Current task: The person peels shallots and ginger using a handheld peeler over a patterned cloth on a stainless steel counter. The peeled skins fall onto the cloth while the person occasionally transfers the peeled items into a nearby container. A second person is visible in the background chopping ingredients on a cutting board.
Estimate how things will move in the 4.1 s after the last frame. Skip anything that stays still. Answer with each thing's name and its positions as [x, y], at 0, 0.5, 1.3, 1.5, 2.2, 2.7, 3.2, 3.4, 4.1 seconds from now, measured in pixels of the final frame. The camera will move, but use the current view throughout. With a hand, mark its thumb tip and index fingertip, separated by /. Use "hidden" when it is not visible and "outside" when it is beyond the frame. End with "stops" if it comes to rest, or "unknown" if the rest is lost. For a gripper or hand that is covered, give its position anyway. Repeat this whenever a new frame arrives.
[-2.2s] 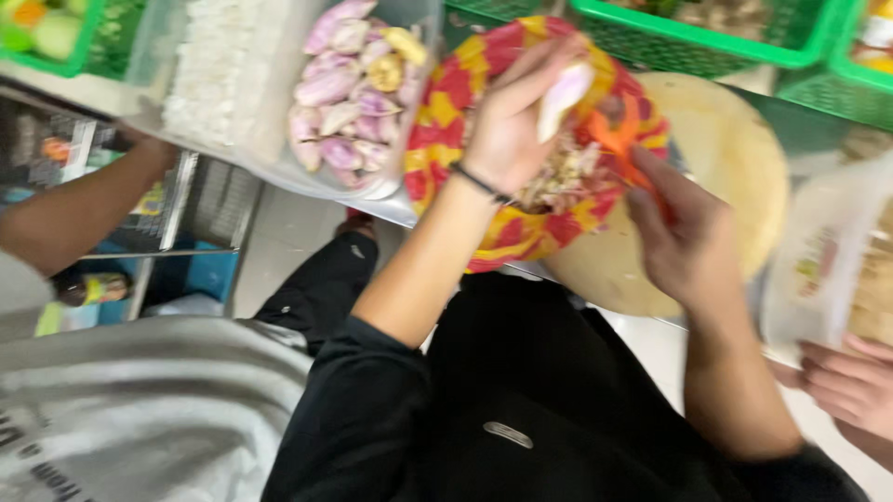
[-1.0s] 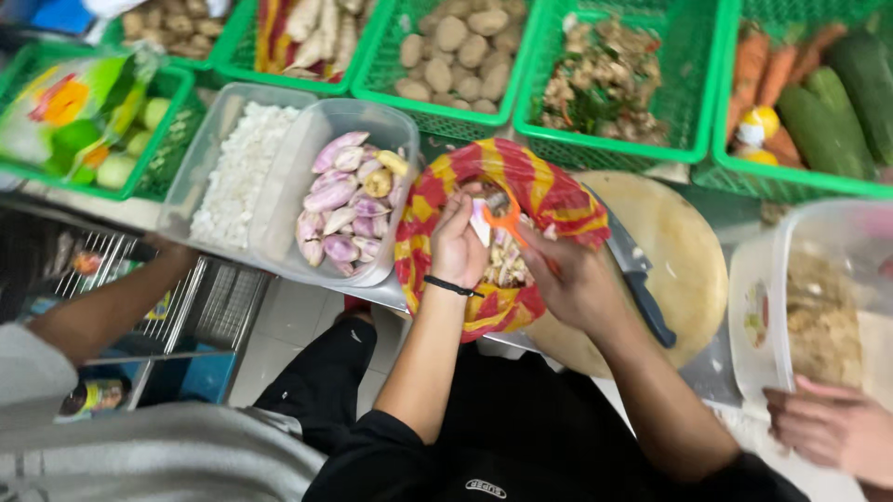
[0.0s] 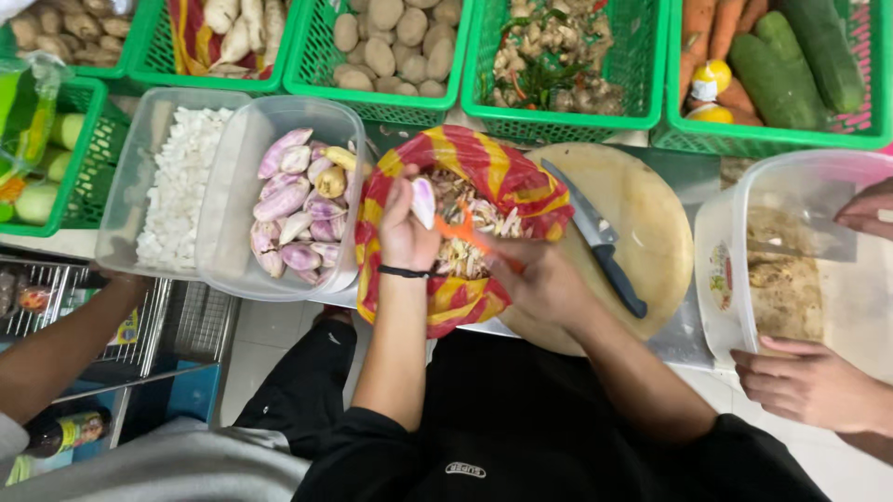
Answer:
orange peeler: [465, 233] [454, 250] [456, 200] [437, 239] [444, 241] [441, 251] [455, 263] [481, 254] [462, 230]
peeled purple-white tuber: [423, 201] [419, 198] [436, 207] [422, 204] [407, 193] [412, 194] [393, 200] [406, 202] [404, 178]
left hand: [399, 181]/[411, 167] [394, 182]/[407, 165] [409, 191]/[422, 176] [396, 194]/[409, 178] [380, 182]/[395, 165] [385, 182]/[398, 164] [367, 188]/[391, 177] [395, 199]/[400, 183] [374, 157]/[390, 153]
right hand: [487, 260]/[473, 230] [480, 270]/[464, 244] [482, 240]/[474, 212] [462, 262]/[448, 235] [472, 267]/[458, 238] [465, 272]/[452, 246] [481, 285]/[470, 256] [503, 282]/[492, 252] [485, 262]/[474, 230]

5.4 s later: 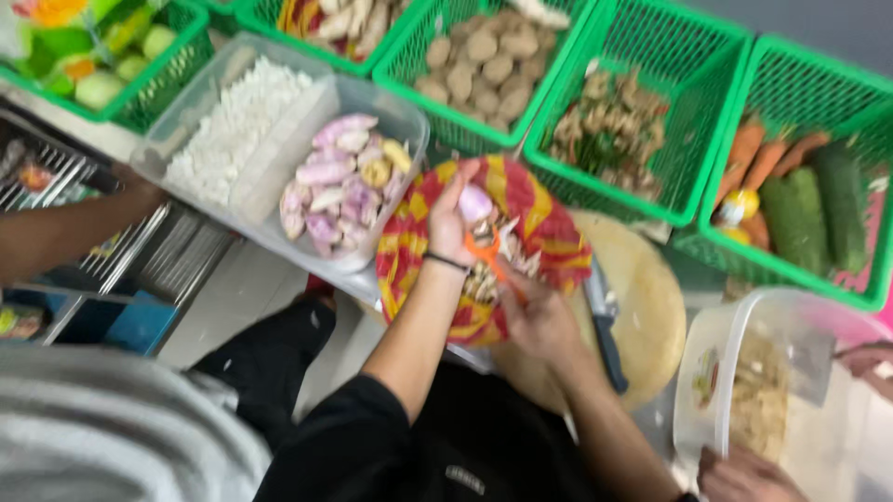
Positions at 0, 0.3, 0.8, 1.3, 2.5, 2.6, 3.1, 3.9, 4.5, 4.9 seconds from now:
orange peeler: [487, 254] [504, 228] [500, 234] [526, 237] [515, 250] [517, 239] [486, 250] [542, 303] [656, 432] [698, 458]
peeled purple-white tuber: [474, 204] [485, 201] [482, 199] [487, 212] [471, 213] [474, 218] [460, 199] [397, 150] hidden hidden
left hand: [457, 171]/[476, 161] [466, 179]/[478, 165] [463, 186]/[478, 177] [474, 188]/[487, 177] [467, 195]/[477, 183] [468, 198]/[476, 186] [454, 181]/[462, 166] [457, 159]/[450, 126] [826, 441]/[827, 435] [840, 424]/[853, 411]
right hand: [501, 282]/[500, 251] [512, 269]/[514, 238] [512, 276]/[514, 246] [532, 278]/[535, 246] [524, 285]/[530, 253] [520, 280]/[525, 254] [502, 279]/[499, 247] [554, 336]/[562, 302] [652, 456]/[660, 440] [717, 475]/[695, 468]

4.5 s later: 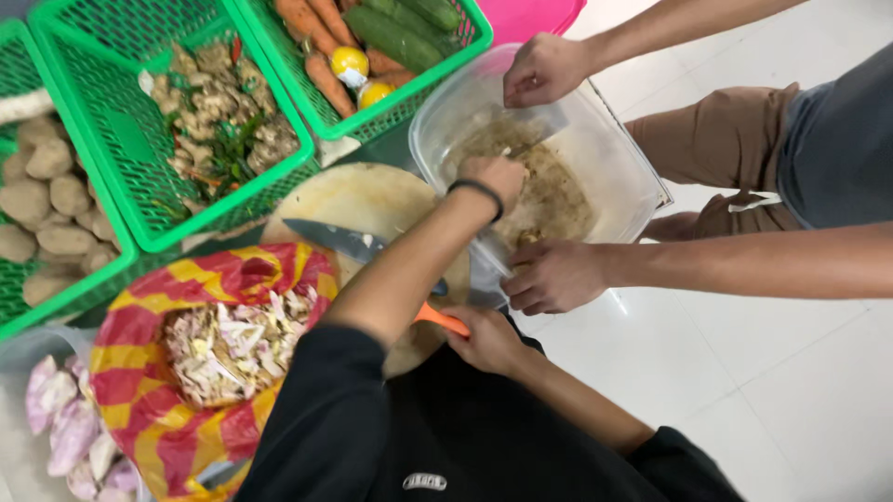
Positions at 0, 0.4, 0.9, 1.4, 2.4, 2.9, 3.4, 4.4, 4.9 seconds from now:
orange peeler: [435, 317] [468, 300] [386, 354] [479, 191] [321, 314] [282, 352] [172, 449] [347, 320] [328, 306]
brown tuber with purple-white flesh: hidden hidden [228, 315] [100, 436] [191, 422] [172, 410] [154, 399] [216, 364] [244, 348]
left hand: [512, 180]/[514, 171] [513, 151]/[514, 129] [267, 321]/[227, 286] [145, 431]/[80, 413] [216, 428]/[167, 412] [183, 386]/[206, 353] [79, 416]/[91, 395] [289, 335]/[287, 329] [260, 355]/[230, 354]
right hand: [449, 336]/[445, 315] [485, 296]/[476, 306] [481, 254]/[467, 264] [500, 230]/[515, 208] [357, 340]/[365, 325] [300, 372]/[297, 337] [201, 448]/[181, 437] [357, 347]/[370, 329] [340, 337]/[347, 317]

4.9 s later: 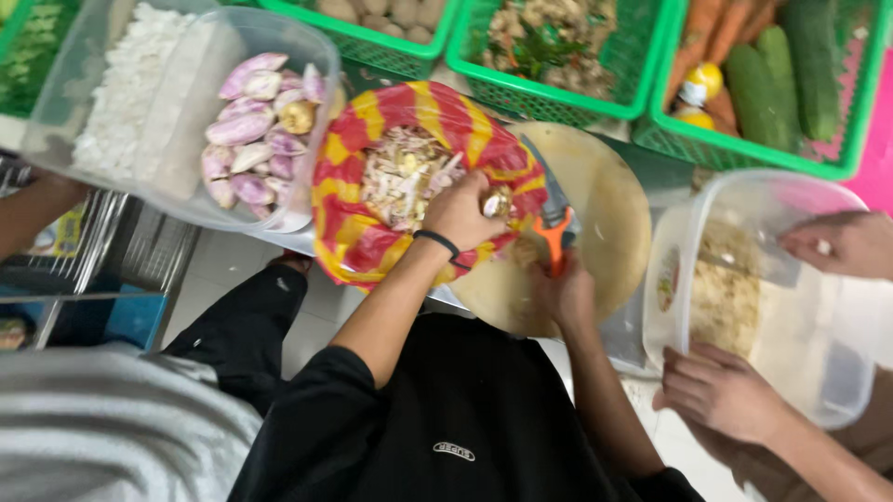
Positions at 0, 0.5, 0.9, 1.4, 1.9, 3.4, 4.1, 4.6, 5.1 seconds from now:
orange peeler: [554, 237] [496, 202] [441, 176] [460, 203] [505, 174] [442, 216] [442, 197] [459, 193] [459, 209]
brown tuber with purple-white flesh: [495, 204] [429, 163] [443, 155] [423, 151] [404, 160] [399, 130] [434, 152] [430, 147] [420, 145]
left hand: [499, 220]/[481, 196] [408, 142]/[427, 147] [421, 141]/[432, 140] [399, 128]/[412, 122] [381, 133]/[417, 135] [378, 111]/[383, 96] [411, 130]/[425, 126] [405, 123]/[417, 117] [400, 120]/[410, 113]
right hand: [538, 267]/[554, 258] [500, 243]/[516, 201] [458, 210]/[458, 181] [479, 238]/[478, 209] [521, 212]/[518, 181] [466, 242]/[461, 216] [460, 227]/[458, 197] [483, 224]/[481, 196] [482, 238]/[479, 211]

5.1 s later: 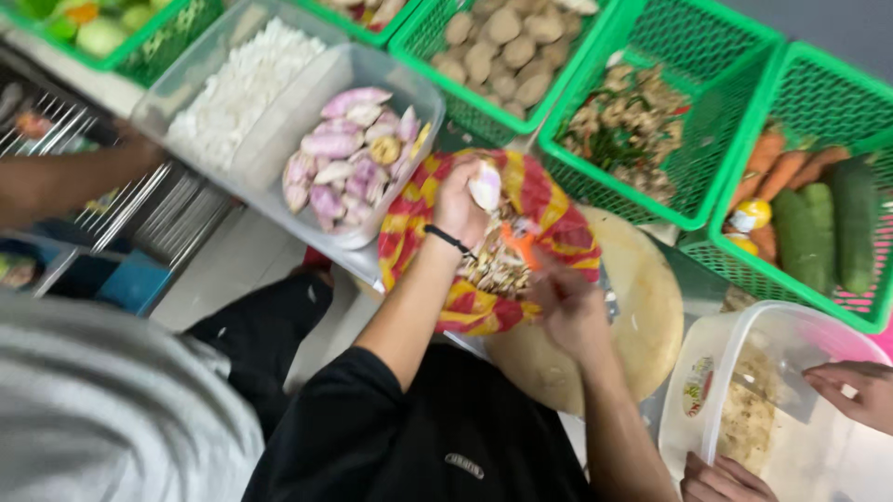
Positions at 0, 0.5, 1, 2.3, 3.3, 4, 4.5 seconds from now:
orange peeler: [520, 245] [493, 254] [509, 221] [499, 249] [503, 245] [512, 241] [510, 241]
brown tuber with purple-white flesh: [486, 185] [479, 183] [494, 201] [484, 191] [503, 192] [499, 172] [499, 177]
left hand: [474, 161]/[484, 157] [463, 169]/[475, 163] [484, 182]/[491, 170] [473, 173]/[483, 168] [484, 169]/[504, 158] [480, 158]/[502, 155] [482, 152]/[494, 162]
right hand: [537, 275]/[537, 251] [512, 274]/[513, 253] [521, 246]/[521, 221] [517, 277]/[518, 250] [522, 272]/[521, 255] [525, 268]/[527, 241] [526, 260]/[527, 233]

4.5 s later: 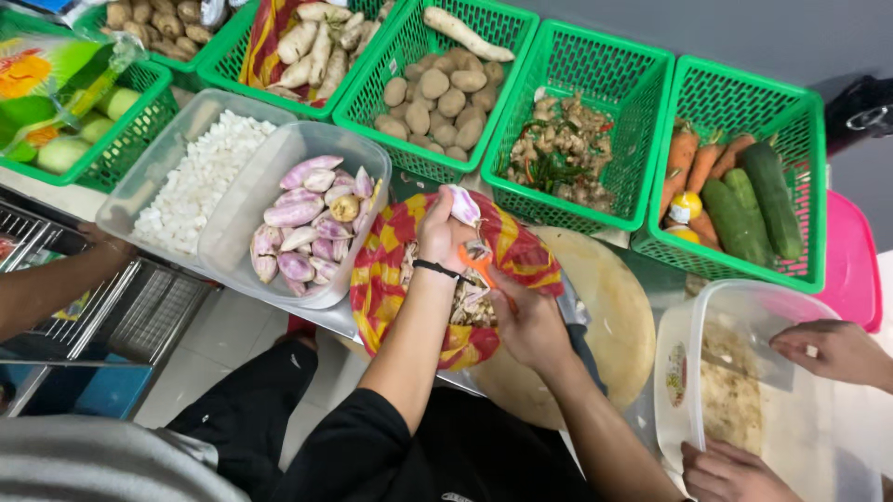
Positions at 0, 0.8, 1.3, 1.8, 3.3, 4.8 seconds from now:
orange peeler: [479, 265] [480, 242] [474, 239] [486, 229] [467, 277] [486, 245]
brown tuber with purple-white flesh: [463, 206] [462, 201] [464, 208] [471, 215] [430, 200] [447, 217]
left hand: [445, 184]/[457, 193] [435, 190]/[453, 178] [443, 197]/[464, 185] [451, 202]/[462, 188] [409, 182]/[422, 179] [441, 204]/[443, 187]
right hand: [496, 282]/[494, 256] [494, 274]/[494, 247] [492, 275]/[487, 248] [498, 269]/[497, 242] [485, 292]/[482, 263] [497, 275]/[509, 242]

